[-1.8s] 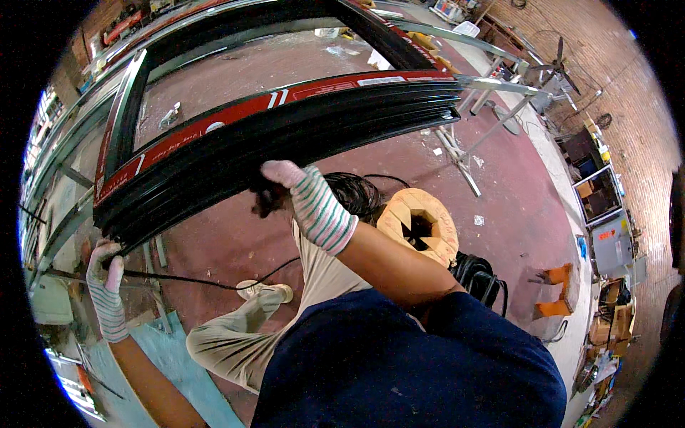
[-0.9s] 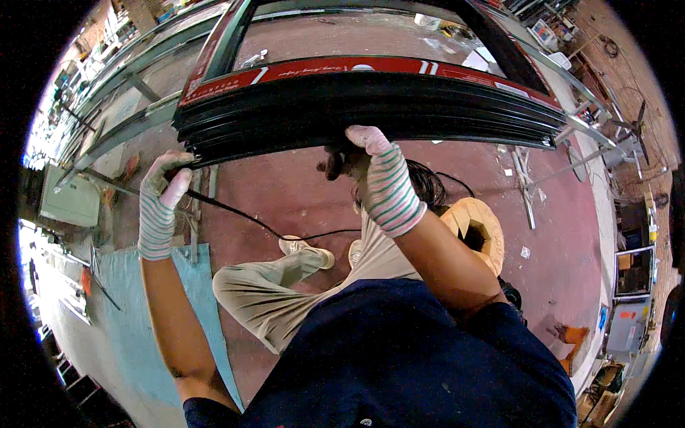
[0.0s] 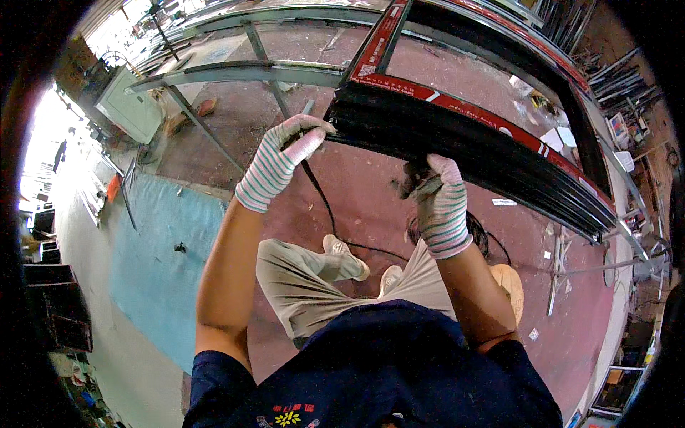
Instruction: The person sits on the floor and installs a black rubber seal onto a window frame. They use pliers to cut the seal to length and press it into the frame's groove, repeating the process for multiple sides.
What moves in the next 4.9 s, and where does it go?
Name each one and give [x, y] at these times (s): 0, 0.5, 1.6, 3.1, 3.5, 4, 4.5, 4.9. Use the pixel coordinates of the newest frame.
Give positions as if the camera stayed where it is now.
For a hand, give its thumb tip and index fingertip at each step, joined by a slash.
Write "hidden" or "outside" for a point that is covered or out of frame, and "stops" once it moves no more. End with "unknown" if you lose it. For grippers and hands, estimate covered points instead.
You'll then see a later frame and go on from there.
black window frame with red tape: [476, 134] [476, 134] [476, 134] [476, 134] [476, 134] [476, 134] [482, 130] [500, 154]
black rubber seal strip: [312, 180] [310, 189] [310, 187] [304, 166] [304, 166] [304, 166] [304, 166] [379, 224]
red-handled cutting pliers: hidden hidden hidden hidden [387, 250] [431, 258] [576, 174] [577, 144]
left hand: [316, 132]/[325, 132] [318, 132]/[324, 131] [319, 123]/[317, 123] [366, 231]/[366, 215] [378, 242]/[375, 226] [395, 215]/[390, 175] [434, 168]/[443, 170] [468, 215]/[471, 200]
right hand: [426, 154]/[411, 153] [396, 151]/[389, 147] [358, 140]/[351, 141] [441, 158]/[434, 153] [387, 260]/[382, 262] [428, 281]/[413, 262] [564, 186]/[550, 156] [562, 168]/[566, 130]

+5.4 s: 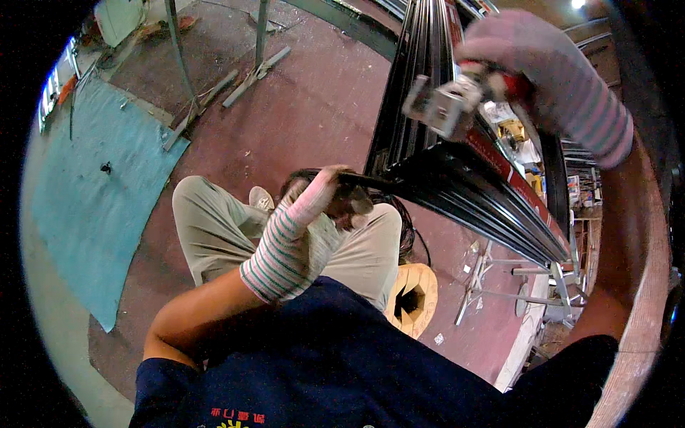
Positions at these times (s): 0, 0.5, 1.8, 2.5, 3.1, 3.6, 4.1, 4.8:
black rubber seal strip: [348, 178] [310, 187] [301, 175] [306, 171] [307, 175] [320, 174] [306, 177] [284, 179]
red-handled cutting pliers: [466, 94] [382, 121] [378, 144] [380, 141] [377, 135] [431, 197] [491, 284] [412, 129]
left hand: [319, 172]/[352, 175] [338, 187]/[337, 177] [337, 175]/[343, 185] [338, 180]/[343, 183] [330, 184]/[335, 173] [341, 183]/[343, 174] [333, 174]/[337, 172] [335, 177]/[338, 175]
right hand: [487, 84]/[460, 50] [408, 86]/[379, 80] [402, 101]/[368, 109] [400, 96]/[365, 107] [416, 102]/[379, 92] [490, 94]/[465, 54] [478, 301]/[460, 278] [406, 176]/[412, 170]

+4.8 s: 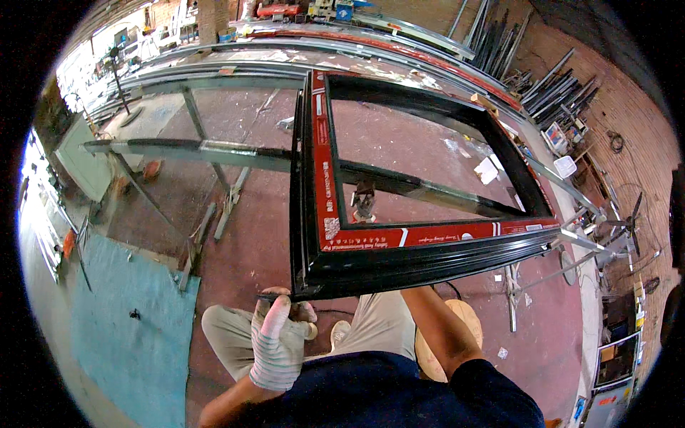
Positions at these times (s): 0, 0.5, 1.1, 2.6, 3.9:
black window frame with red tape: [423, 238] [423, 238] [423, 238] [415, 233] [368, 228]
black rubber seal strip: [272, 297] [270, 296] [286, 287] [292, 266] [439, 305]
red-handled cutting pliers: [364, 203] hidden hidden hidden [351, 187]
left hand: [286, 298]/[291, 293] [294, 299]/[286, 290] [266, 289]/[277, 287] [308, 285]/[314, 279] [363, 263]/[345, 216]
right hand: [382, 243]/[386, 234] [324, 304]/[318, 286] [316, 287]/[310, 282] [364, 278]/[349, 263] [503, 266]/[483, 254]

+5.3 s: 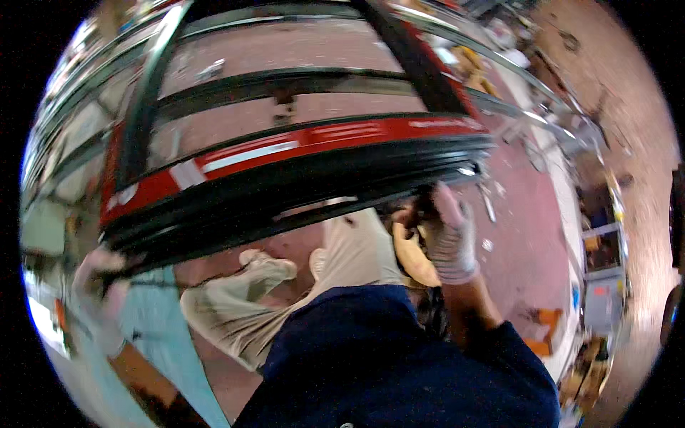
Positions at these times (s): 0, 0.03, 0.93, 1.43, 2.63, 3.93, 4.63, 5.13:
black rubber seal strip: [161, 282] [164, 284] [189, 263] [186, 268] [175, 258] [204, 255] [246, 247] [223, 253]
left hand: [133, 267]/[125, 250] [124, 271]/[118, 257] [112, 262]/[105, 244] [109, 260]/[105, 240] [125, 251]/[113, 229] [357, 208]/[361, 210] [331, 198]/[349, 210] [302, 201]/[323, 214]
right hand: [462, 188]/[432, 196] [457, 186]/[428, 196] [467, 181]/[445, 182] [464, 180]/[445, 184] [444, 182]/[420, 187] [426, 200]/[382, 207] [370, 237]/[351, 253] [365, 244]/[350, 252]

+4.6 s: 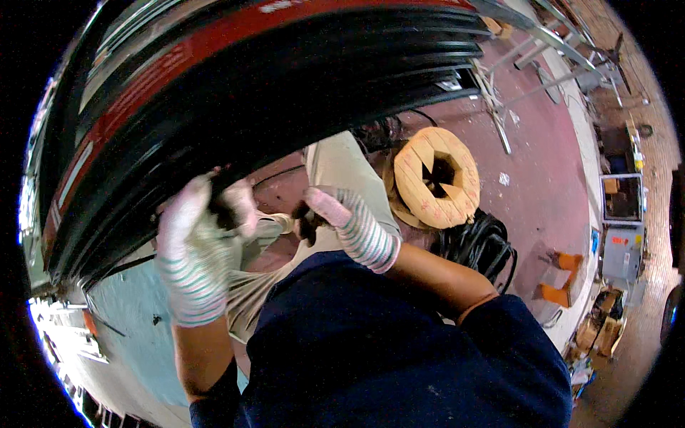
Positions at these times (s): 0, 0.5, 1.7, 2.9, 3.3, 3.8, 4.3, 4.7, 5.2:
black rubber seal strip: [128, 265] [122, 271] [119, 278] [100, 266] [104, 262] [123, 278] [149, 264] stops
red-handled cutting pliers: [176, 62] [176, 62] [176, 62] [176, 62] [176, 62] [176, 62] [176, 62] [176, 77] [125, 305]
left hand: [193, 173]/[232, 179] [167, 189]/[207, 191] [148, 240]/[159, 216] [107, 255]/[117, 245] [105, 264]/[110, 245] [167, 225]/[187, 209] [198, 255]/[210, 252] [184, 259]/[197, 251] [100, 253]/[106, 222]
right hand: [313, 191]/[299, 214] [317, 199]/[303, 210] [275, 223]/[274, 237] [249, 233]/[254, 245] [256, 221]/[261, 230] [269, 198]/[268, 193] [351, 77]/[356, 73] [297, 83]/[304, 77] [291, 168]/[296, 161]

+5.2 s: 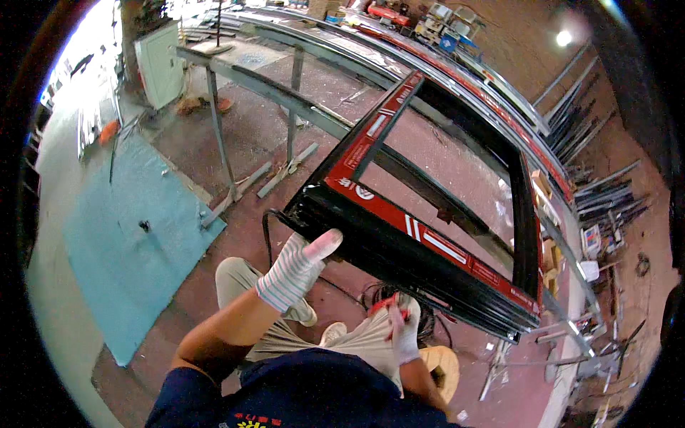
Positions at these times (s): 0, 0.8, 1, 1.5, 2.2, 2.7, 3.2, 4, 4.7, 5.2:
black rubber seal strip: [270, 216] [270, 216] [313, 276] [295, 279] [287, 284] [289, 284] [288, 285] [290, 285] [282, 280] [296, 276]
red-handled cutting pliers: [392, 305] [528, 233] [438, 195] [365, 226] [341, 249] [342, 252] [350, 251] [354, 250] [322, 135] [453, 356]
left hand: [336, 235]/[341, 222] [359, 317]/[366, 297] [307, 288]/[338, 273] [317, 284]/[320, 278] [318, 293]/[320, 285] [317, 291]/[318, 282] [319, 292]/[318, 283] [322, 294]/[318, 280] [311, 287]/[308, 277] [308, 281]/[315, 277]
right hand: [396, 308]/[399, 307] [520, 245]/[525, 200] [452, 187]/[439, 169] [382, 190]/[363, 193] [361, 210]/[335, 227] [358, 216]/[338, 226] [367, 211]/[341, 223] [366, 210]/[356, 207] [355, 165]/[342, 144] [471, 373]/[464, 353]

